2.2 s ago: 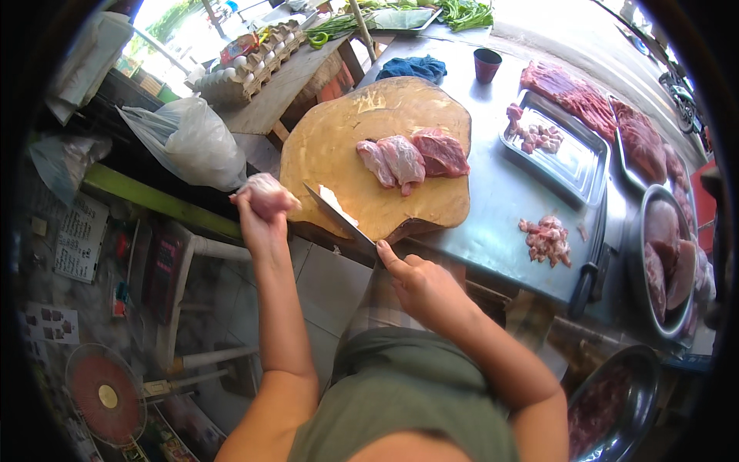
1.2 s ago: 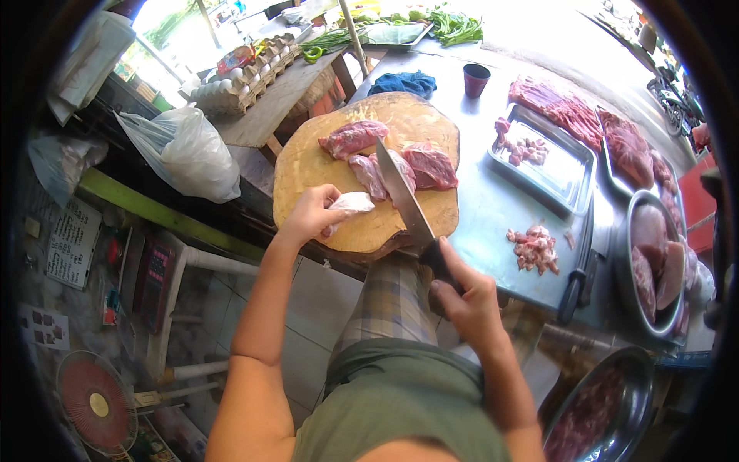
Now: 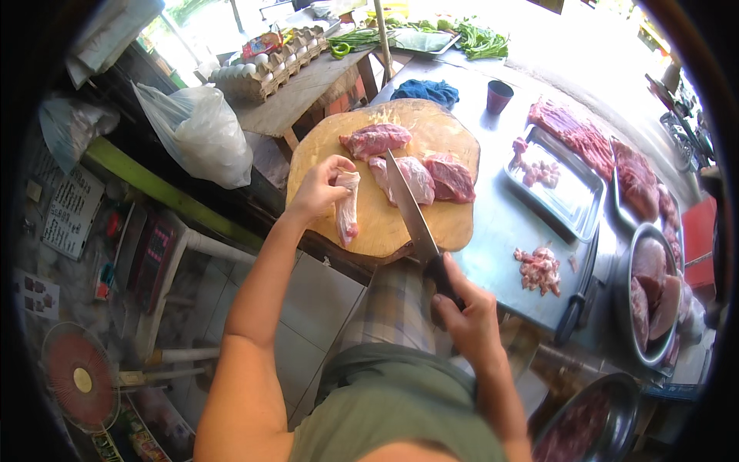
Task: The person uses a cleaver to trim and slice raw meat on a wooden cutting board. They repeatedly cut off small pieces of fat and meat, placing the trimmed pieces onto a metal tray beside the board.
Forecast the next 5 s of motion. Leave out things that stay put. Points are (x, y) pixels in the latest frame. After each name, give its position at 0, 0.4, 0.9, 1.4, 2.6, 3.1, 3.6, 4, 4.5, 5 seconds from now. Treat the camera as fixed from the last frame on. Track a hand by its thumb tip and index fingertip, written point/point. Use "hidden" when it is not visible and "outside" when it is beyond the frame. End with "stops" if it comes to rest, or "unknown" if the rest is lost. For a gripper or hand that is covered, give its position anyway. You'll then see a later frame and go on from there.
large black-handled knife: (420, 233) (429, 231) (412, 231) (378, 225) (376, 210) (360, 181) (371, 199) (388, 198) (468, 201) (481, 230)
white strip of fat: (346, 206) (361, 198) (363, 199) (362, 199) (367, 203) (357, 188) (361, 195) (361, 198) (368, 191) (358, 186)
left hand: (349, 192)/(353, 172) (342, 219)/(350, 214) (350, 210)/(352, 204) (358, 209)/(358, 205) (361, 202)/(360, 199) (359, 198)/(359, 194) (361, 204)/(361, 199) (355, 202)/(355, 200) (359, 180)/(373, 154) (345, 163)/(351, 151)
right hand: (438, 300)/(446, 253) (444, 301)/(454, 255) (430, 297)/(436, 251) (402, 292)/(399, 248) (399, 271)/(396, 232) (382, 230)/(378, 192) (397, 253)/(393, 213) (402, 237)/(406, 201) (468, 248)/(484, 207) (483, 276)/(500, 233)

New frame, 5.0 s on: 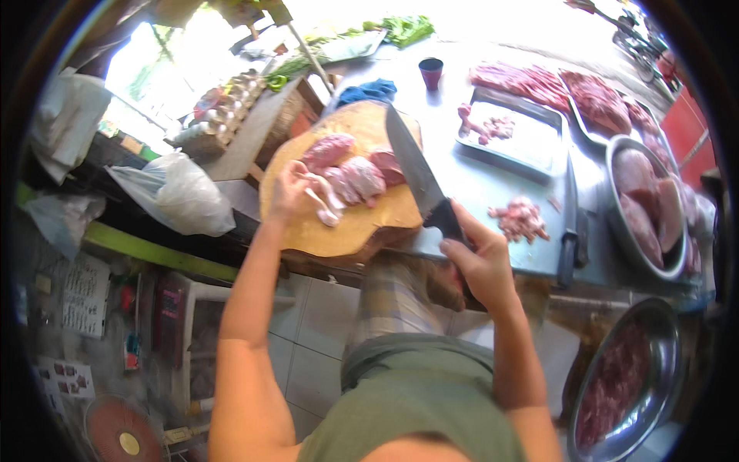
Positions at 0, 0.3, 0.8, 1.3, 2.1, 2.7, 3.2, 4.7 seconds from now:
large black-handled knife: (428, 199) (507, 181) (518, 186) (479, 183) (348, 222) (351, 226) (349, 216) (332, 222)
white strip of fat: (323, 199) (311, 197) (309, 178) (313, 210) (330, 198) (329, 200) (327, 200) (322, 207)
left hand: (307, 183)/(309, 170) (293, 182)/(295, 177) (281, 159)/(286, 152) (292, 225)/(288, 209) (328, 207)/(320, 203) (324, 207)/(317, 206) (321, 210)/(321, 208) (316, 219)/(313, 215)
right hand: (445, 240)/(450, 196) (510, 232)/(526, 182) (525, 233)/(537, 191) (496, 233)/(501, 188) (390, 272)/(373, 236) (394, 275)/(374, 237) (398, 253)/(377, 224) (380, 261)/(356, 230)

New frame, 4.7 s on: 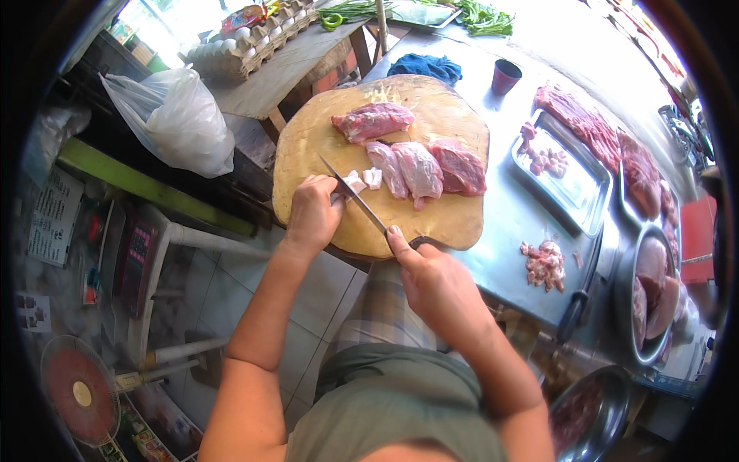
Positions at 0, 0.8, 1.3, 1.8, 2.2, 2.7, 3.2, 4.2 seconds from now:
large black-handled knife: (368, 213) (371, 229) (363, 233) (337, 200) (362, 221) (344, 199) (392, 239) (562, 278)
white strip of fat: (352, 184) (333, 198) (335, 195) (332, 190) (344, 190) (345, 189) (333, 204) (326, 174)
left hand: (341, 195)/(339, 190) (330, 207)/(322, 195) (330, 210)/(326, 204) (328, 203)/(328, 197) (332, 206)/(331, 195) (337, 203)/(334, 201) (332, 213)/(320, 193) (331, 171)/(333, 165)
right hand: (413, 276)/(395, 231) (412, 286)/(397, 242) (407, 296)/(394, 252) (373, 253)/(362, 213) (399, 276)/(390, 237) (382, 256)/(373, 217) (423, 305)/(424, 258) (545, 322)/(568, 293)

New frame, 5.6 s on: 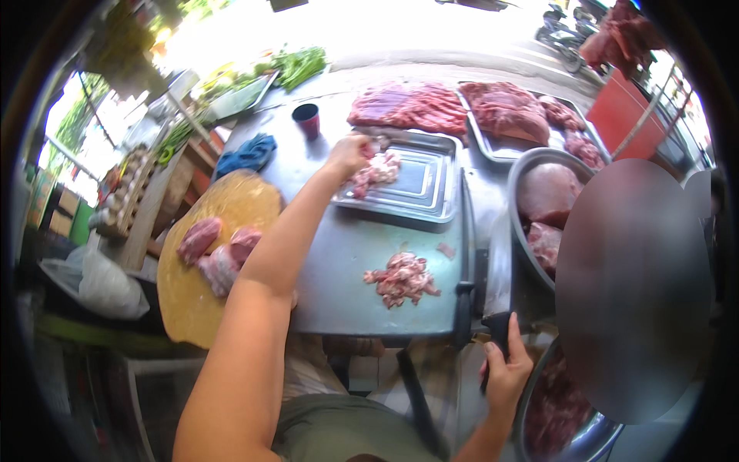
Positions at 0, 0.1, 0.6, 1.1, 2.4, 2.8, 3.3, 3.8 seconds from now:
large black-handled knife: (498, 300) (497, 300) (404, 297) (310, 277) (351, 332) (398, 323) (331, 295) (281, 300)
left hand: (366, 161)/(370, 151) (375, 171)/(382, 150) (242, 299)/(242, 287) (253, 303)/(231, 269) (235, 285)/(218, 266) (230, 287)/(216, 271) (243, 294)/(223, 274) (245, 300)/(225, 278)
right hand: (491, 347)/(511, 314) (490, 348)/(511, 313) (413, 348)/(427, 305) (333, 321)/(329, 286) (353, 387)/(380, 342) (386, 366)/(424, 326) (332, 348)/(353, 304) (289, 350)/(301, 310)

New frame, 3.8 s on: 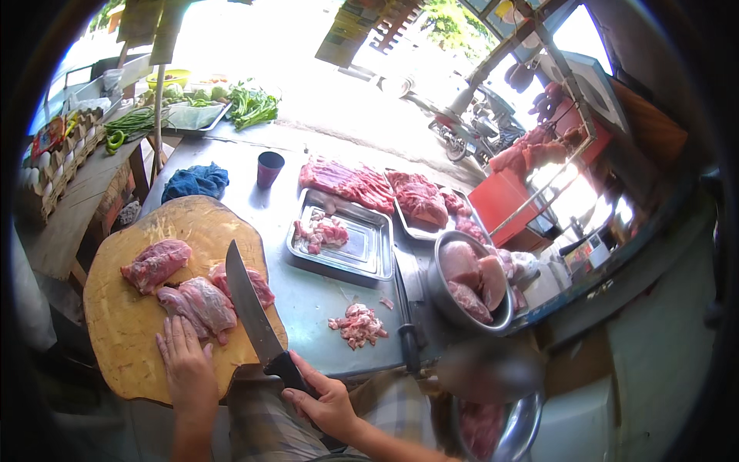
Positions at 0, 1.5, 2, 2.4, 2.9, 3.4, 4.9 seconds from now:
large black-handled knife: (267, 344) (375, 334) (365, 344) (344, 326) (317, 326) (336, 328) (340, 346)
dark red meat chunk with fatty side: (256, 289) (256, 289) (217, 254) (226, 243) (213, 243) (208, 249) (208, 249)
pink meat chunk with silvery membrane: (210, 305) (210, 305) (210, 305) (210, 305) (210, 305) (223, 308) (225, 323)
small narrow pink meat piece: (179, 310) (179, 310) (179, 310) (179, 310) (179, 310) (179, 310) (180, 365)
left hand: (204, 346)/(181, 317) (222, 319)/(206, 287) (214, 250)/(218, 240) (203, 244)/(217, 229) (190, 236)/(210, 232) (203, 278)/(195, 266) (203, 326)/(203, 304)
right hand: (286, 395)/(289, 353) (380, 379)/(391, 336) (368, 382)/(375, 345) (356, 367)/(359, 332) (333, 365)/(334, 329) (344, 367)/(349, 331) (350, 392)/(351, 351)

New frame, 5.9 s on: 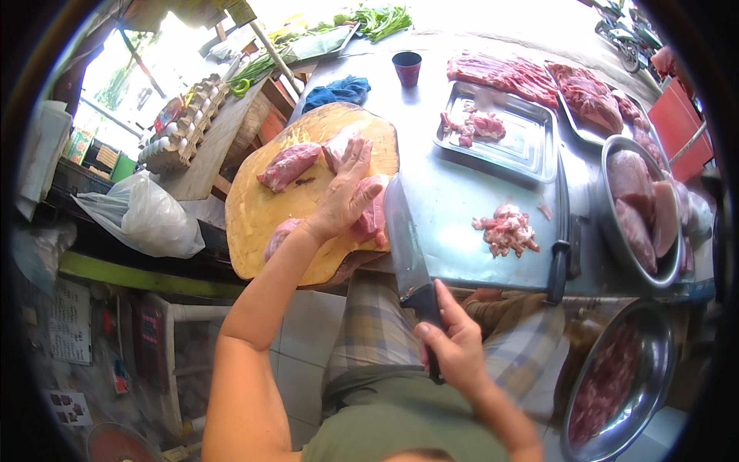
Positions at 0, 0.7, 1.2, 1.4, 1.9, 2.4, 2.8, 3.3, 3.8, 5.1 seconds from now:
large black-handled knife: (413, 275) (400, 223) (396, 239) (395, 241) (387, 247) (368, 224) (417, 260) (486, 237) (430, 275) (405, 264)
pink meat chunk with silvery membrane: (372, 210) (380, 195) (385, 193) (386, 194) (384, 197) (367, 212) (355, 216) (411, 182) (395, 206) (402, 199)
left hand: (384, 187)/(368, 145) (398, 198)/(374, 157) (402, 194)/(368, 154) (402, 190)/(364, 152) (403, 193)/(363, 151) (344, 206)/(325, 181) (338, 201)/(339, 174) (383, 188)/(414, 166) (400, 199)/(368, 163) (402, 205)/(367, 161)
right hand: (421, 328)/(435, 280) (404, 270)/(418, 229) (403, 278)/(412, 235) (400, 280)/(408, 238) (393, 278)/(400, 236) (394, 294)/(392, 249) (440, 306)/(444, 260) (487, 292)/(505, 244) (441, 324)/(450, 280) (418, 300)/(422, 262)

